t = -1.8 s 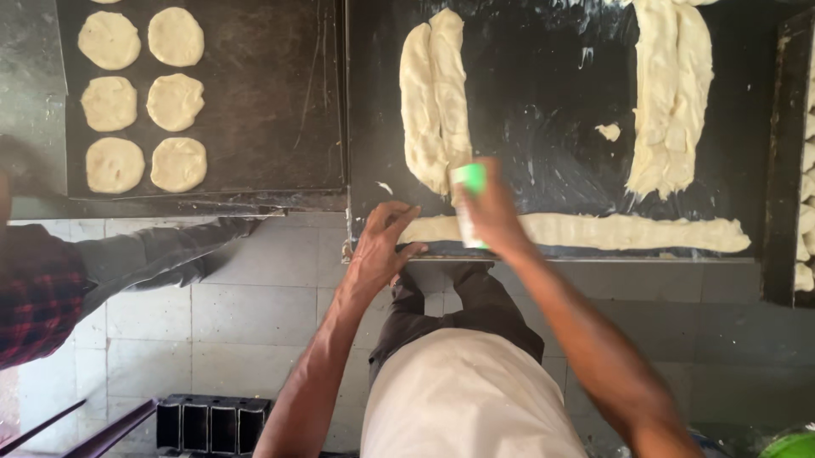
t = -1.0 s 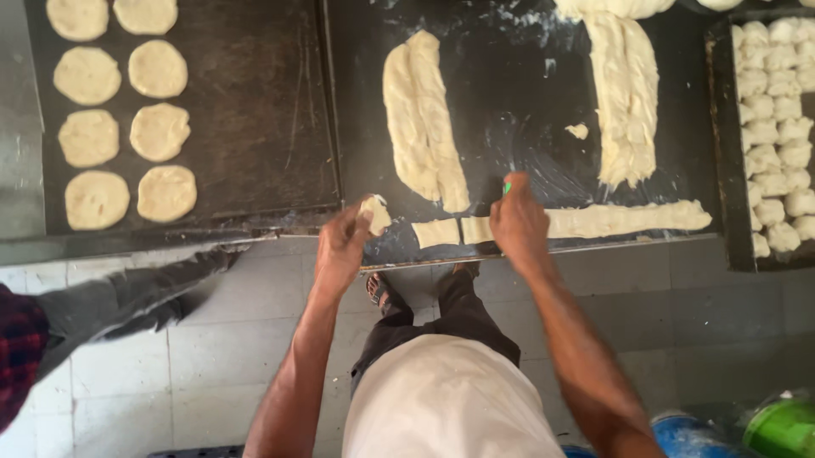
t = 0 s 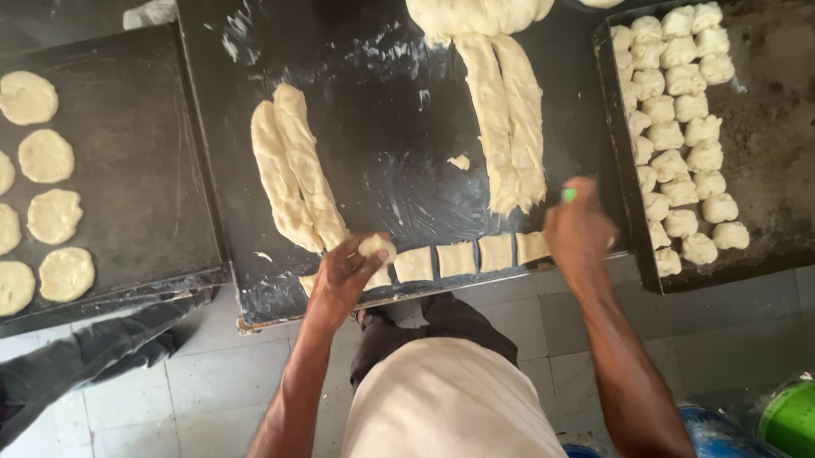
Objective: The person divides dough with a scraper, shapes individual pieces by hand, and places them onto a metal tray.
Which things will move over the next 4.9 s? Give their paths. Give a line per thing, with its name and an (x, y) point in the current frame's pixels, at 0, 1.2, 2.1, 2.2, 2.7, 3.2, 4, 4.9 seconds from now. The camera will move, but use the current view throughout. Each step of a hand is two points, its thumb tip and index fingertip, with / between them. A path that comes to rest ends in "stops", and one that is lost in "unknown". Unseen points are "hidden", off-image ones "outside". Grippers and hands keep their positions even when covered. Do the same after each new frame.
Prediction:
green-handled dough scraper: (568, 196) (531, 99) stops
small dough piece: (376, 248) (452, 264) (459, 261) (461, 240) (699, 163) (716, 111) stops
small dough piece: hidden (541, 249) (541, 249) (541, 249) (541, 249) (520, 241) (405, 167) (383, 239)
small dough piece: hidden (574, 247) (574, 247) (574, 247) (574, 247) (553, 236) (380, 163) (382, 177)
left hand: (386, 254)/(384, 237) (443, 264)/(453, 235) (435, 271)/(446, 240) (454, 251)/(465, 231) (553, 191)/(574, 164) (508, 274)/(527, 253) (411, 166)/(407, 149) (388, 258)/(407, 234)
right hand: (551, 204)/(571, 179) (476, 272)/(478, 256) (450, 266)/(451, 252) (465, 268)/(467, 247) (756, 165)/(735, 158) (549, 261)/(566, 251) (433, 226)/(417, 209) (410, 254)/(414, 219)

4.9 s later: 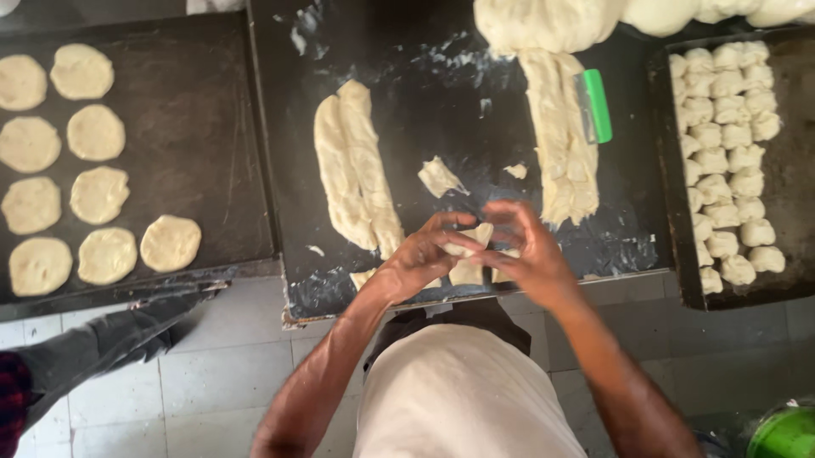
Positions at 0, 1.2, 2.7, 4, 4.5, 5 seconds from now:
small dough piece: (469, 242) (780, 214) (749, 167) stops
small dough piece: (557, 265) (557, 265) (443, 172) (477, 253) (551, 232) (808, 215)
left hand: (455, 262)/(474, 240) (660, 205)/(685, 167) (451, 176)/(441, 156) (481, 262)/(495, 240) (542, 230)/(545, 226) (671, 172)/(677, 148)
right hand: (478, 259)/(483, 226) outside/(814, 205) (433, 219)/(425, 207) (492, 263)/(491, 259) (555, 256)/(563, 226) outside

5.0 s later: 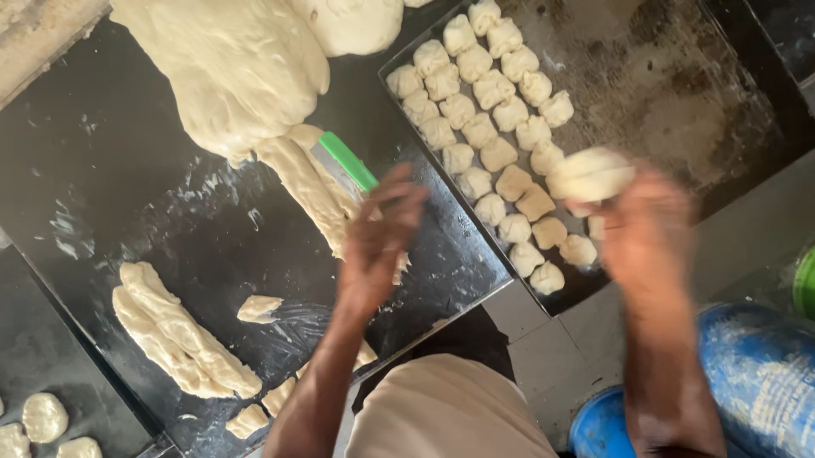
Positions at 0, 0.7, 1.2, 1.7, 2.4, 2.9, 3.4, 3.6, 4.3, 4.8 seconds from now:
small dough piece: (590, 176) (548, 140) stops
small dough piece: (363, 354) (374, 319) (239, 292) (291, 350) (310, 353) (380, 312) (607, 222) (562, 163) stops
small dough piece: (310, 381) (310, 381) (310, 381) (310, 381) (310, 381) (310, 381) (310, 381) (310, 381) (243, 398) (260, 395)
left hand: (410, 224)/(407, 191) (360, 331)/(359, 317) (232, 307)/(223, 291) (290, 381)/(291, 345) (307, 374)/(295, 346) (379, 318)/(391, 299) (387, 296)/(392, 261) (324, 334)/(321, 311) (240, 404)/(247, 375) (269, 402)/(274, 370)
right hand: (628, 181)/(608, 178) (464, 161)/(462, 156) (277, 319)/(265, 314) (287, 371)/(286, 344) (317, 371)/(316, 362) (384, 343)/(374, 324) (651, 221)/(610, 218) (589, 188)/(624, 158) (252, 333)/(244, 325) (257, 403)/(238, 387)

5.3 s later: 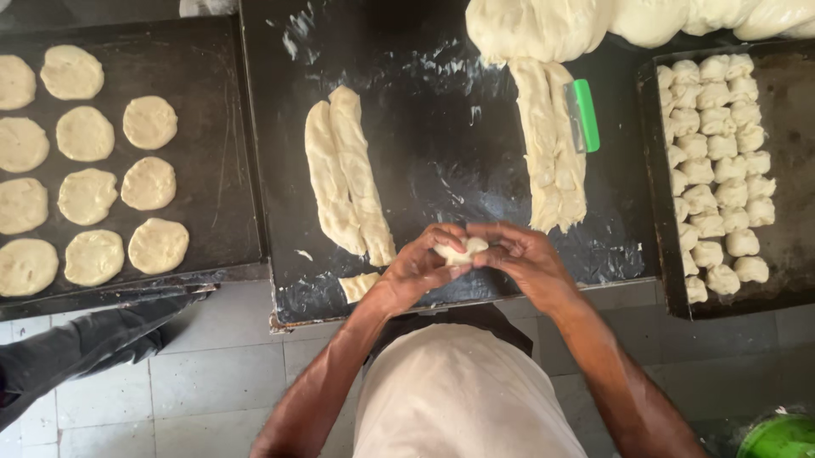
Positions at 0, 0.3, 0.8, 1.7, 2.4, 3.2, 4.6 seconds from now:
small dough piece: (461, 251) (479, 238) (593, 242) (760, 228) stops
small dough piece: (405, 284) (405, 284) (405, 284) (395, 274) (455, 272) (402, 287) (641, 262)
left hand: (459, 272)/(467, 242) (476, 241)/(478, 228) (575, 244)/(583, 241) (394, 296)/(409, 281) (448, 281)/(457, 264) (409, 288)/(424, 269) (581, 265)/(620, 246)
right hand: (479, 263)/(474, 231) (518, 285)/(505, 275) (585, 269)/(588, 251) (645, 218)/(645, 211) (531, 247)/(532, 236) (424, 306)/(418, 288) (635, 275)/(638, 263)

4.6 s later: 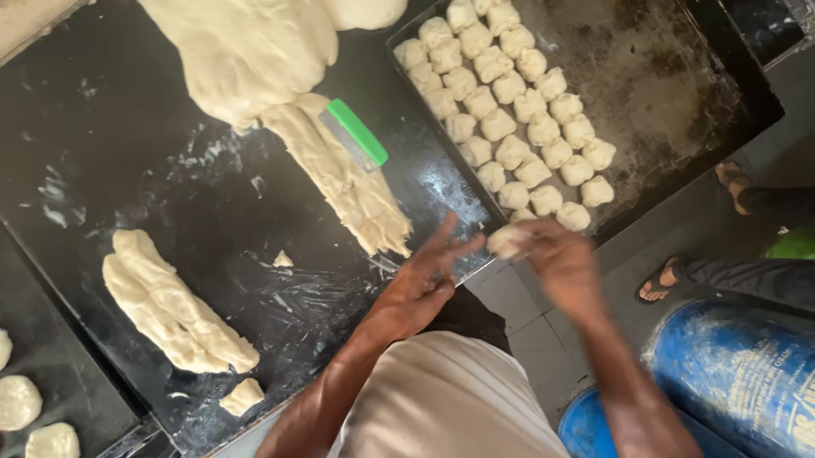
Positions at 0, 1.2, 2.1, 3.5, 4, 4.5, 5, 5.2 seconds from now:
small dough piece: (509, 240) (602, 193) hidden hidden hidden hidden hidden hidden
small dough piece: (242, 397) (300, 348) (316, 386) (522, 96) outside hidden hidden hidden
long dough strip: (182, 298) (182, 298) (182, 298) (182, 298) (182, 298) (182, 298) (186, 328) (173, 338)
left hand: (445, 283)/(471, 246) (302, 365)/(306, 333) (318, 372)/(339, 347) (398, 229)/(409, 204) (293, 349)/(297, 335) (262, 366)/(261, 346) outside/(167, 454) (203, 413)/(100, 417)
right hand: (519, 246)/(517, 232) (408, 252)/(406, 247) (337, 395)/(320, 382) (565, 78)/(530, 93) (485, 29)/outside (262, 278)/(249, 248) (159, 321)/(146, 281) (154, 336)/(144, 302)

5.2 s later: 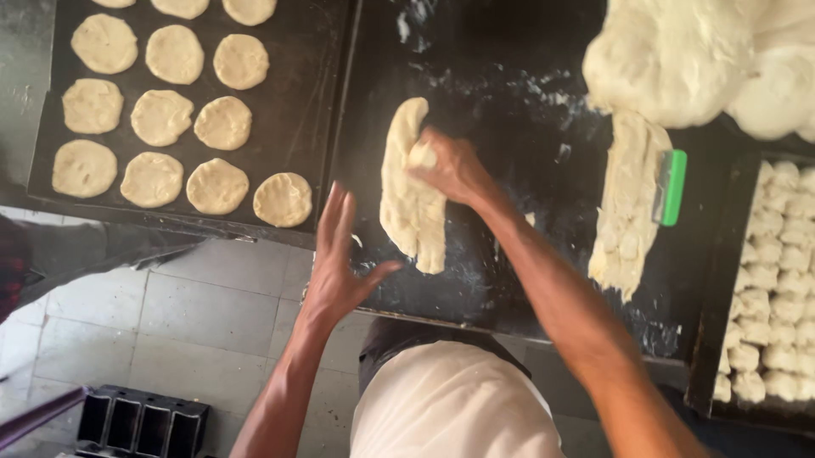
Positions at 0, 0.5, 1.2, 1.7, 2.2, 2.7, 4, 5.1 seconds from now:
green-handled dough scraper: (669, 187) (669, 187) (669, 187) (669, 187) (669, 187) (664, 147) (503, 268) (645, 270)
long dough strip: (427, 197) (518, 315) (519, 303) (505, 295) (477, 305) (488, 293) (488, 293) hidden
small dough piece: hidden hidden hidden hidden hidden hidden (339, 273) (478, 298)
left hand: (389, 270)/(351, 204) (456, 327)/(461, 277) (454, 305)/(437, 290) (373, 290)/(376, 268) (353, 295)/(353, 270) (342, 282)/(323, 241) (325, 273)/(339, 247) (487, 303)/(480, 271)
right hand: (403, 180)/(417, 150) (612, 360)/(594, 335) (566, 366)/(629, 307) (409, 356)/(458, 282) (530, 224)/(551, 206) (657, 158)/(711, 136) (479, 272)/(502, 251) (635, 264)/(659, 244)

